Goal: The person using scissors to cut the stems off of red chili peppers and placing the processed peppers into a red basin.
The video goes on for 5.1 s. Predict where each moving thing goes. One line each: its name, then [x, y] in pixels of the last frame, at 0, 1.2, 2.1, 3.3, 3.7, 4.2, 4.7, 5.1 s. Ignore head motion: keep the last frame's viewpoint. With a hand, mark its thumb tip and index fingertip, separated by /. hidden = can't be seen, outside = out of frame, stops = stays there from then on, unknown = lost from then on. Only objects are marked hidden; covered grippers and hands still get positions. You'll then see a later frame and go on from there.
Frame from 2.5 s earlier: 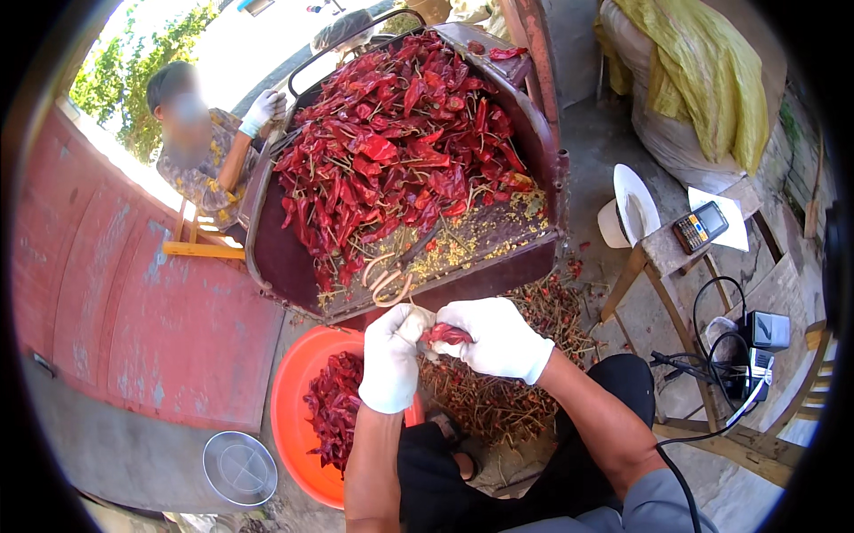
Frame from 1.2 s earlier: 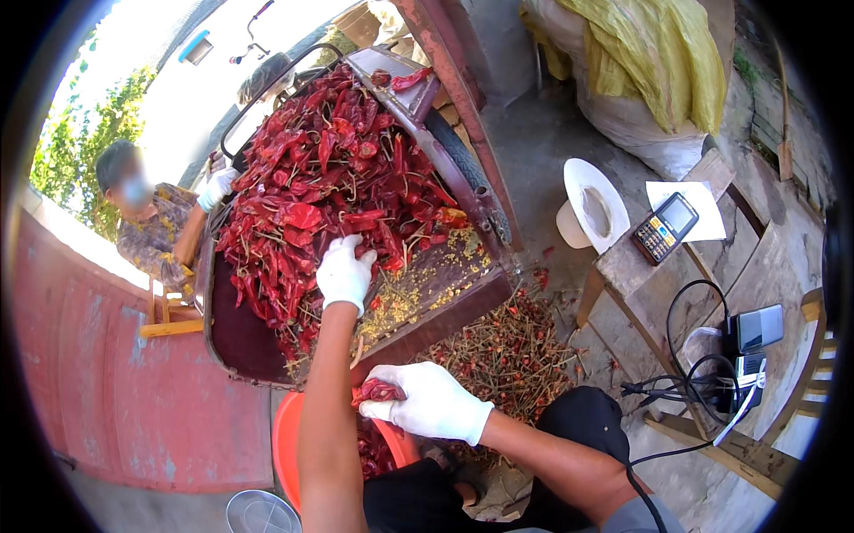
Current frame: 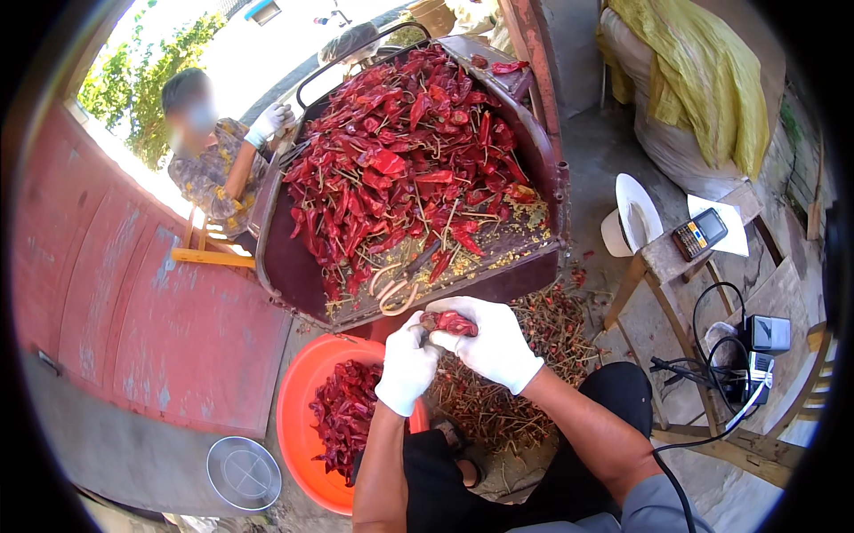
bunch of red chili peppers: [450, 324] [427, 372] [460, 305] [455, 322] [460, 317] [464, 306] [454, 340] [470, 313]
left hand: [436, 341]/[442, 324] [436, 296]/[436, 279] [429, 300]/[426, 285] [430, 327]/[427, 311] [414, 318]/[422, 320] [413, 322]/[412, 307] [412, 303]/[422, 317] [391, 299]/[380, 283]
right hand: [433, 335]/[434, 309] [415, 394]/[417, 377] [441, 316]/[444, 292] [463, 328]/[457, 311] [443, 322]/[450, 310] [447, 316]/[449, 292] [447, 345]/[443, 325] [452, 324]/[454, 303]

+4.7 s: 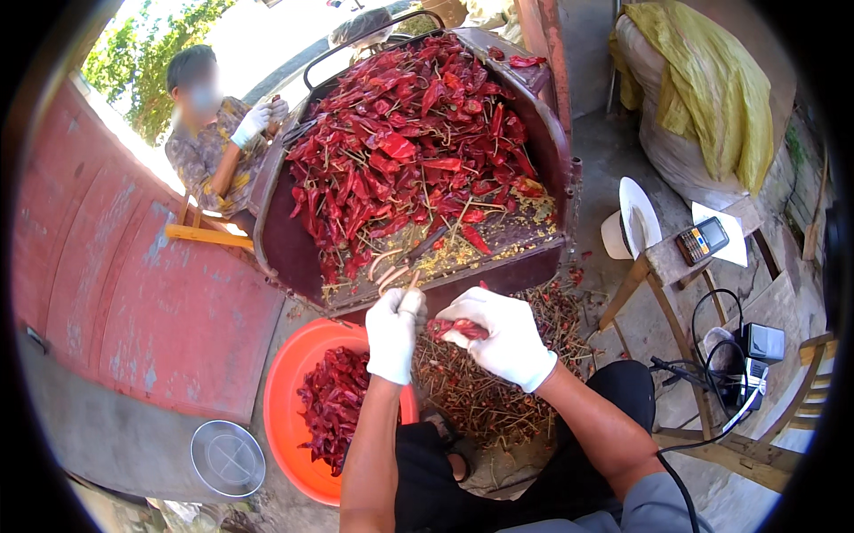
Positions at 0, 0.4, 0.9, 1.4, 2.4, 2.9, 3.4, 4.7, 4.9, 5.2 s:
metal scissors: [406, 259] [404, 261] [407, 272] [394, 308] [434, 339] [434, 347] [423, 333] [429, 326] [409, 317] [436, 317]
bunch of red chili peppers: [458, 329] [475, 302] [482, 288] [488, 277] [499, 294] [498, 300] [486, 286] [474, 301] [481, 290] [480, 299]
left hand: [414, 290]/[422, 305] [389, 286]/[379, 269] [401, 307]/[387, 283] [416, 310]/[397, 270] [425, 359]/[431, 326] [426, 363]/[433, 335] [418, 352]/[419, 323] [428, 334]/[427, 308] [426, 327]/[418, 300] [435, 333]/[432, 291]
right hand: [450, 334]/[447, 313] [457, 313]/[459, 291] [465, 297]/[472, 275] [470, 285]/[471, 263] [490, 302]/[490, 292] [488, 314]/[489, 302] [467, 300]/[468, 283] [466, 290]/[467, 291] [459, 294]/[466, 282] [460, 310]/[461, 289]

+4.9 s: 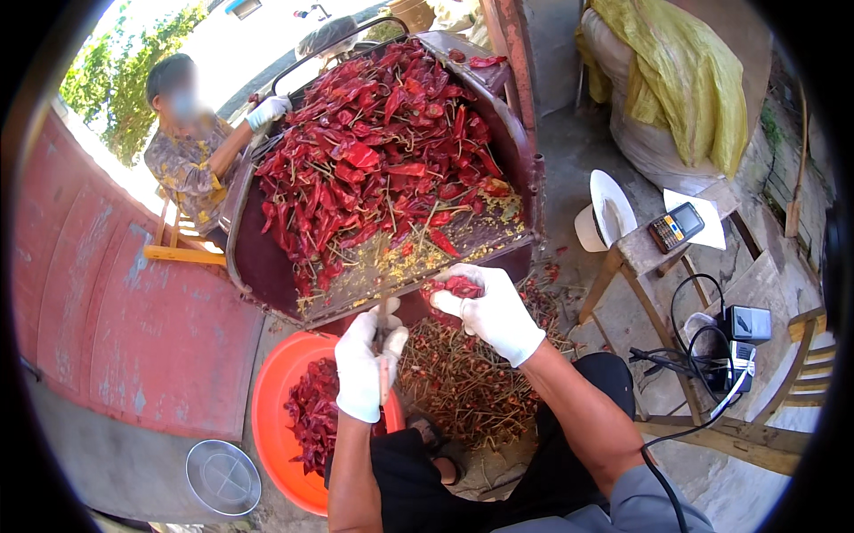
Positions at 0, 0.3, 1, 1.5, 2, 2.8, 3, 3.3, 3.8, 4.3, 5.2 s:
metal scissors: [383, 324] [408, 323] [409, 323] [422, 327] [359, 282] stops
bunch of red chili peppers: [451, 293] [451, 302] [443, 314] [452, 302] [451, 290] [408, 314] [351, 340] hidden hidden hidden hidden
red chili pepper: hidden hidden hidden hidden hidden hidden hidden hidden [429, 241] [409, 267] [420, 316]
left hand: [400, 334]/[391, 307] [410, 339]/[403, 297] [409, 350]/[402, 300] [420, 347]/[412, 321] [369, 294]/[349, 284] [416, 323]/[391, 286] [358, 351]/[338, 321] [320, 359]/[305, 341] [441, 248]/[421, 239] [408, 280]/[405, 268] [405, 320]/[403, 308]
right hand: [429, 298]/[436, 286] [431, 315]/[431, 294] [434, 325]/[427, 307] [432, 310]/[439, 293] [448, 277]/[447, 280] [425, 286]/[401, 310] [404, 322]/[401, 322] [392, 336]/[387, 343] [417, 308]/[408, 323] [437, 285]/[440, 276] [417, 326]/[416, 317]

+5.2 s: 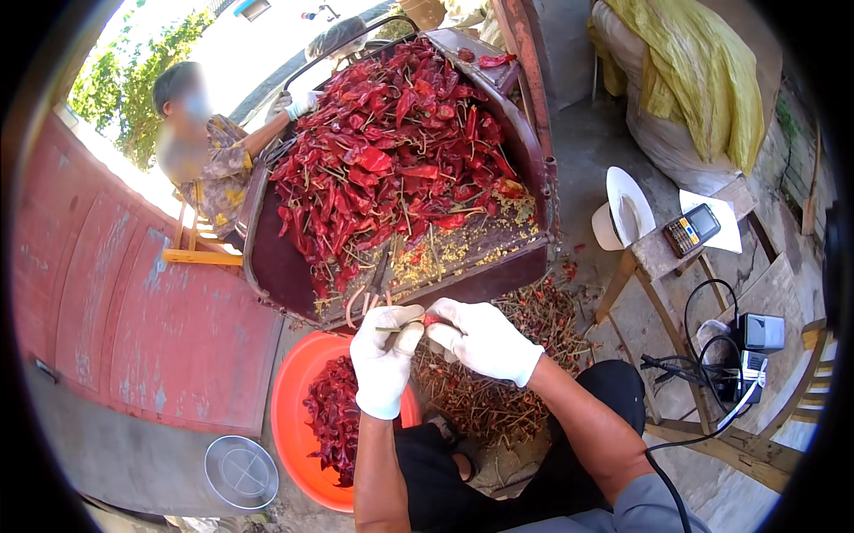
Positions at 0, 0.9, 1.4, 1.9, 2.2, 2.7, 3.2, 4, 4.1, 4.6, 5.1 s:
red chili pepper: [432, 321] [441, 302] [434, 325] [426, 326] [426, 317] [428, 312] [472, 273] [440, 315] [439, 313] [451, 307] [440, 306]
red chili pepper: [451, 221] [451, 221] [451, 221] [451, 221] [451, 221] [458, 217] [437, 269] [426, 317] [426, 316] [433, 306] [430, 309]
left hand: [418, 325]/[416, 314] [389, 309]/[413, 293] [417, 320]/[423, 309] [406, 304]/[408, 299] [413, 284]/[411, 275] [450, 229]/[444, 216] [424, 274]/[429, 271] [420, 315]/[412, 304] [416, 313]/[409, 306] [372, 298]/[382, 295] [429, 323]/[413, 295]
right hand: [429, 332]/[429, 322] [455, 298]/[443, 310] [435, 323]/[436, 344] [429, 330]/[420, 333] [424, 323]/[412, 327] [424, 316]/[415, 322] [461, 276]/[458, 266] [434, 326]/[431, 299] [429, 326]/[427, 300] [433, 315]/[426, 306] [441, 316]/[429, 278]

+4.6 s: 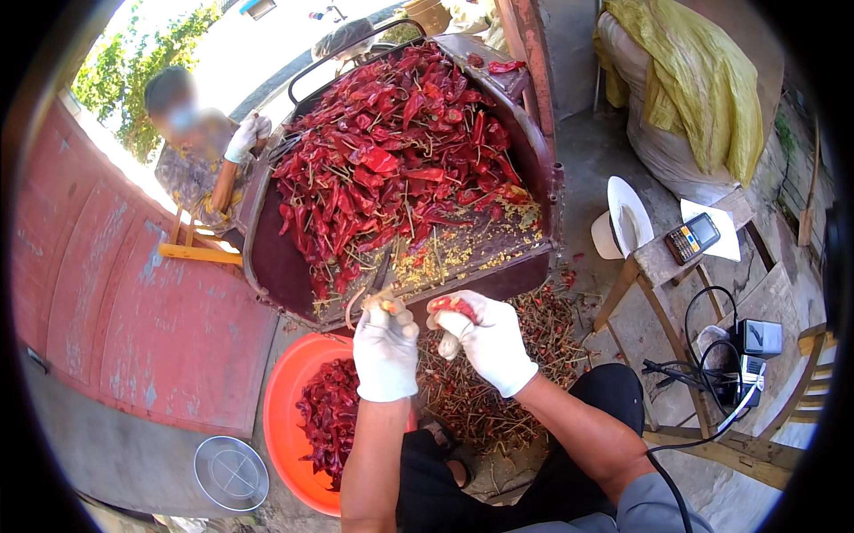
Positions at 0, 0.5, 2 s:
red chili pepper: [444, 306] [442, 309] [457, 330]
left hand: [378, 298]/[388, 296] [436, 325]/[419, 297] [387, 320]/[367, 297]
right hand: [439, 317]/[433, 308] [448, 319]/[438, 280] [456, 301]/[453, 302]

